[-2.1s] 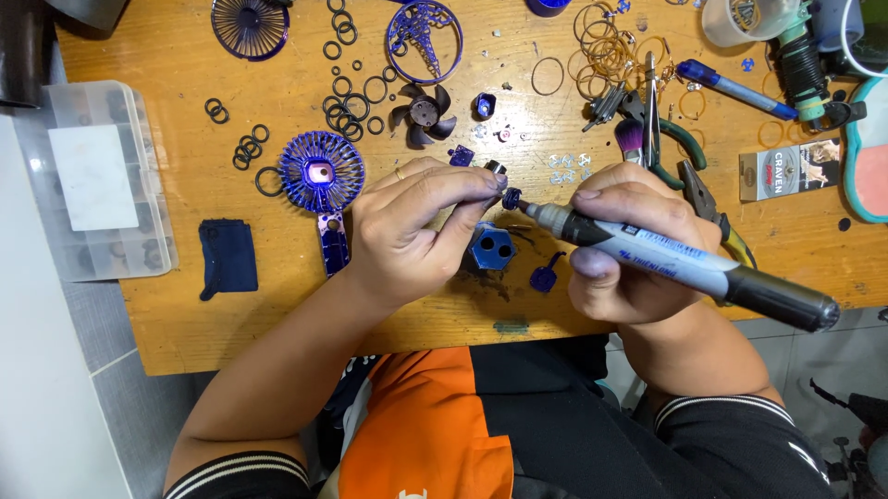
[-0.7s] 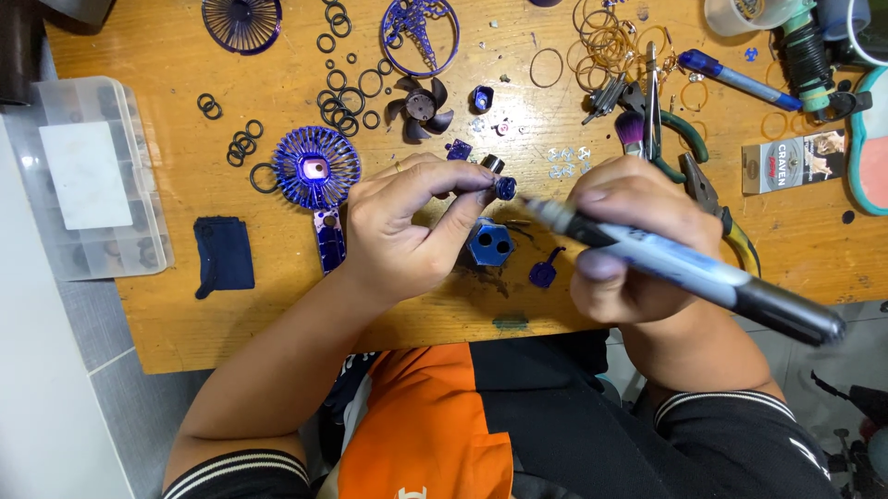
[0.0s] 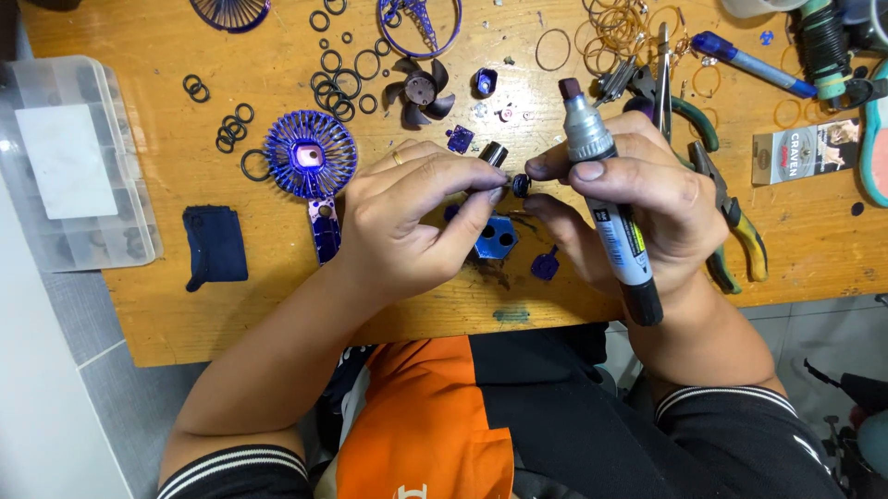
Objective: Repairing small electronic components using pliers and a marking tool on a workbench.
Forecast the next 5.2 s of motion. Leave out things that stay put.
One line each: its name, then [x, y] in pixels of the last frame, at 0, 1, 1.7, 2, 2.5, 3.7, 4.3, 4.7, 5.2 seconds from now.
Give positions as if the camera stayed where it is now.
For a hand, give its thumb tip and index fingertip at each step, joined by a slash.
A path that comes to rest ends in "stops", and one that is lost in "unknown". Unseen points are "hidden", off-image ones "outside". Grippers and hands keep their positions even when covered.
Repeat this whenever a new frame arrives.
grey and black marker pen: [612, 205] [587, 230] [709, 292] [636, 300] [637, 295] [638, 294] [580, 247] stops
yellow-handled pliers: [726, 211] [726, 211] [726, 211] [726, 211] [726, 211] [726, 211] [704, 166] [730, 219] [553, 243]
small blue rotor piece with shaft: [519, 184] [512, 185] [483, 225] [493, 235] hidden hidden [503, 237] stops
left hand: [494, 181]/[496, 179] [479, 173]/[497, 178] [478, 233]/[468, 232] [483, 250]/[484, 245] [488, 246]/[488, 252] [497, 248]/[495, 252] [490, 246]/[502, 223] [505, 280]/[499, 208] [502, 264]/[495, 229]
right hand: [535, 201]/[585, 179] [526, 195]/[550, 172] [623, 233]/[674, 179] [584, 256]/[604, 234] [591, 253]/[605, 238] [586, 252]/[599, 233] [688, 234]/[705, 188] [733, 257]/[756, 209] [555, 284]/[588, 222]

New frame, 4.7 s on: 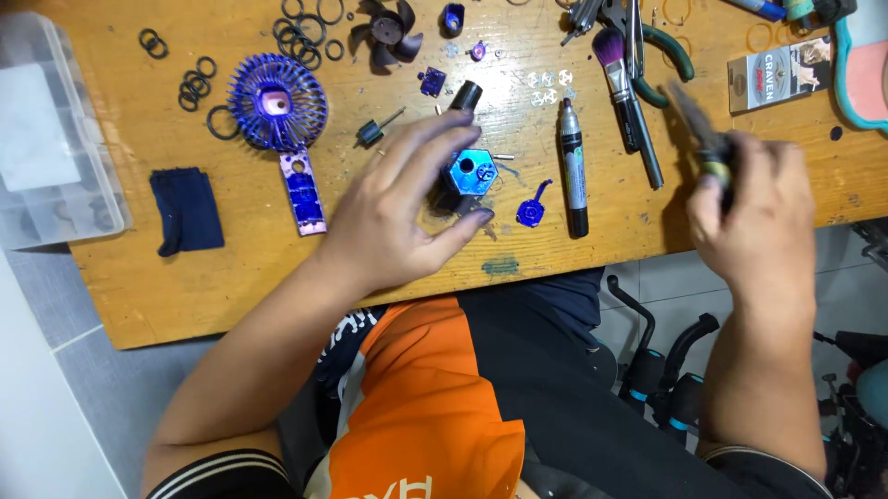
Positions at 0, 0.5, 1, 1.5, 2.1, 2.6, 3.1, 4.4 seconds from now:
yellow-handled pliers: [712, 152] [535, 172] [526, 178] [547, 167] [552, 175] [539, 184] [612, 149] [682, 118]
small blue rotor piece with shaft: [484, 173] [484, 173] hidden hidden hidden hidden hidden [484, 141]
left hand: [488, 214]/[475, 132] [484, 196]/[473, 159] [478, 185]/[485, 163] [481, 182]/[488, 170] [482, 179]/[487, 168] [482, 178]/[485, 171] [481, 177]/[487, 166] [469, 141]/[467, 128]
right hand: [717, 185]/[736, 133] [539, 208]/[566, 134] [528, 207]/[547, 145] [547, 213]/[581, 135] [552, 221]/[590, 138] [545, 218]/[571, 152] [609, 200]/[652, 125] [479, 134]/[481, 103]

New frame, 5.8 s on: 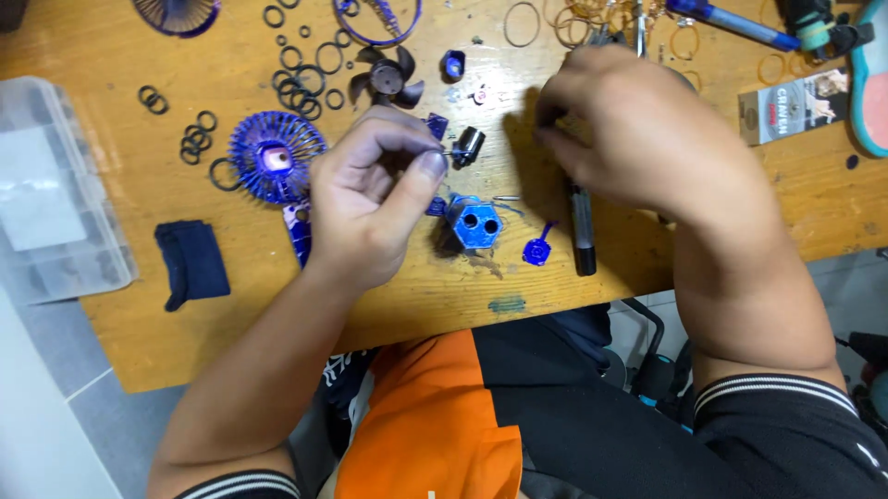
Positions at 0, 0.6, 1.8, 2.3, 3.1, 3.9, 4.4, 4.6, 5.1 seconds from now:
grey and black marker pen: [580, 211] [580, 211] [580, 211] [580, 211] [671, 109] [622, 221] [632, 216] [629, 216] [636, 203]
small blue rotor piece with shaft: [459, 154] [468, 175] [473, 182] [464, 173] [432, 141] [457, 174] stops
tiny three-lobed metal plate: hidden hidden [484, 182] [477, 173] [435, 142] [465, 177] stops
left hand: [436, 157]/[434, 154] [449, 178]/[453, 167] [455, 187]/[464, 178] [450, 185]/[458, 170] [416, 160]/[417, 134] [442, 175]/[451, 166] stops
right hand: [544, 139]/[549, 115] [490, 185]/[494, 163] [490, 194]/[492, 164] [565, 192]/[573, 134] [624, 127]/[654, 54] [559, 227]/[564, 182] [569, 221]/[571, 172] [567, 218]/[574, 173] [570, 206]/[582, 157]

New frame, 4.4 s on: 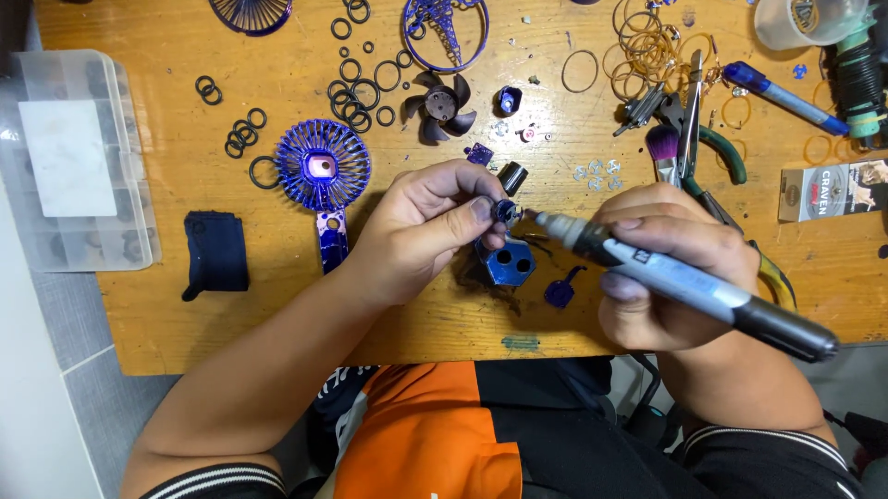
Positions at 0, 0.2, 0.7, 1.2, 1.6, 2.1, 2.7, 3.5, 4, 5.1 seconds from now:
right hand: [612, 275]/[621, 227] [610, 271]/[625, 228] [617, 262]/[636, 214] [607, 281]/[622, 236] [611, 280]/[627, 237] [614, 280]/[626, 236] [606, 288]/[620, 244] [615, 279]/[626, 235] [618, 281]/[631, 233] [628, 280]/[636, 227]

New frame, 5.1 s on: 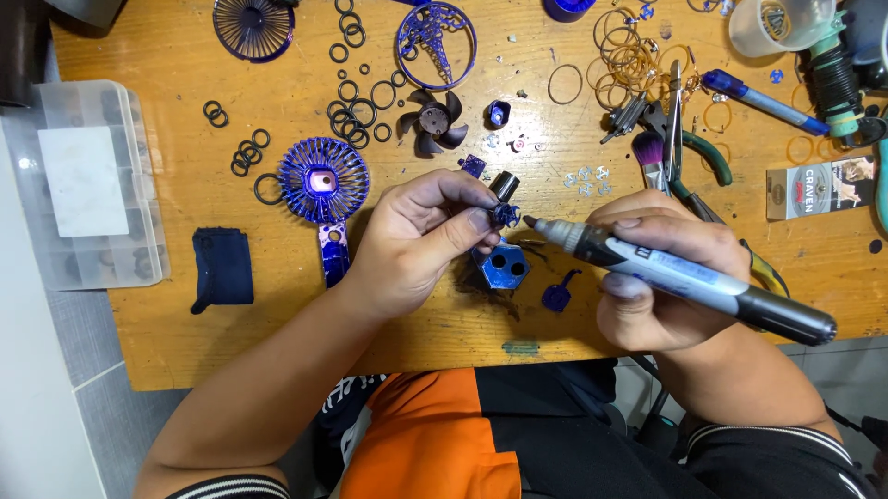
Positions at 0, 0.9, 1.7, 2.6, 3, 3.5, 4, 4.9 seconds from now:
grey and black marker pen: [680, 279] [663, 288] [632, 231] [636, 244] [633, 238] [641, 230] [643, 223] [630, 207]
small blue rotor piece with shaft: [504, 215] [505, 217] [518, 234] [526, 246] [527, 242] [518, 230] stops
tiny three-lobed metal plate: [513, 216] [516, 217] [527, 237] [534, 248] [537, 245] hidden hidden hidden
left hand: [485, 218]/[490, 205] [488, 222]/[492, 208] [499, 237]/[504, 223] [507, 241]/[512, 234] [507, 239]/[514, 232] [500, 233]/[504, 221] [495, 219]/[500, 210] [500, 219]/[504, 217]
right hand: [614, 275]/[620, 225] [599, 291]/[605, 242] [541, 272]/[622, 237] [551, 277]/[622, 262] [549, 261]/[625, 250] [558, 250]/[634, 230] [549, 231]/[612, 186] [536, 236]/[585, 178]

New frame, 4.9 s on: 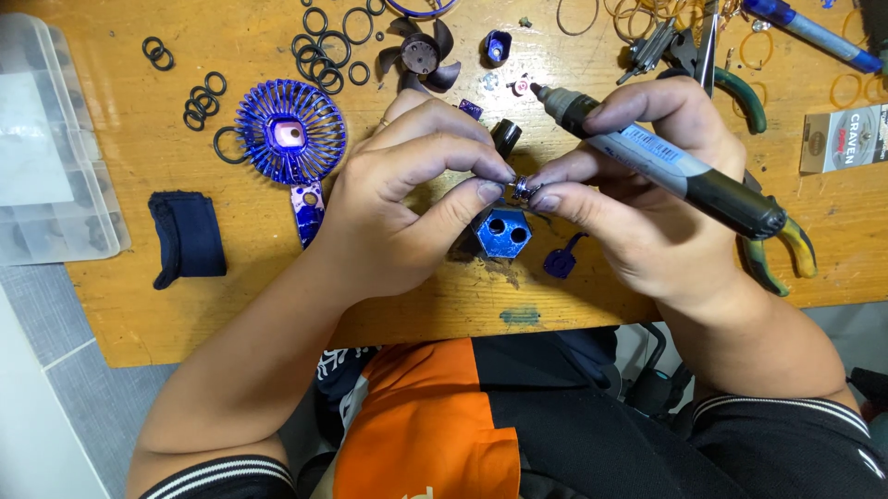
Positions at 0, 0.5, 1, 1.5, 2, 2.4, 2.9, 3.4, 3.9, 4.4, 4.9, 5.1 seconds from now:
grey and black marker pen: [659, 161] [669, 150] [664, 154] [657, 150] [639, 143] [630, 140] [631, 140] [670, 199] [647, 214] [639, 211] [627, 219] [630, 217]
small blue rotor piece with shaft: [519, 189] [523, 197] [524, 197] [518, 197] [521, 203] [521, 207] [525, 207] [518, 193] stops
left hand: [500, 178]/[505, 176] [498, 187]/[506, 183] [504, 190]/[510, 186] [501, 190]/[507, 185] [502, 195]/[506, 193] [503, 198]/[506, 193] [506, 199]/[510, 194] [500, 186]/[509, 180] [498, 184]/[506, 180] [501, 181]/[504, 175] [503, 185]/[506, 180] [503, 185]/[510, 181]
right hand: [543, 198]/[604, 126] [552, 214]/[619, 120] [548, 212]/[621, 119] [550, 218]/[611, 123] [549, 223]/[591, 116] [546, 222]/[577, 121] [544, 222]/[571, 120] [539, 230]/[642, 186] [542, 217]/[626, 196] [543, 213]/[609, 188] [532, 213]/[595, 195] [533, 214]/[598, 194]

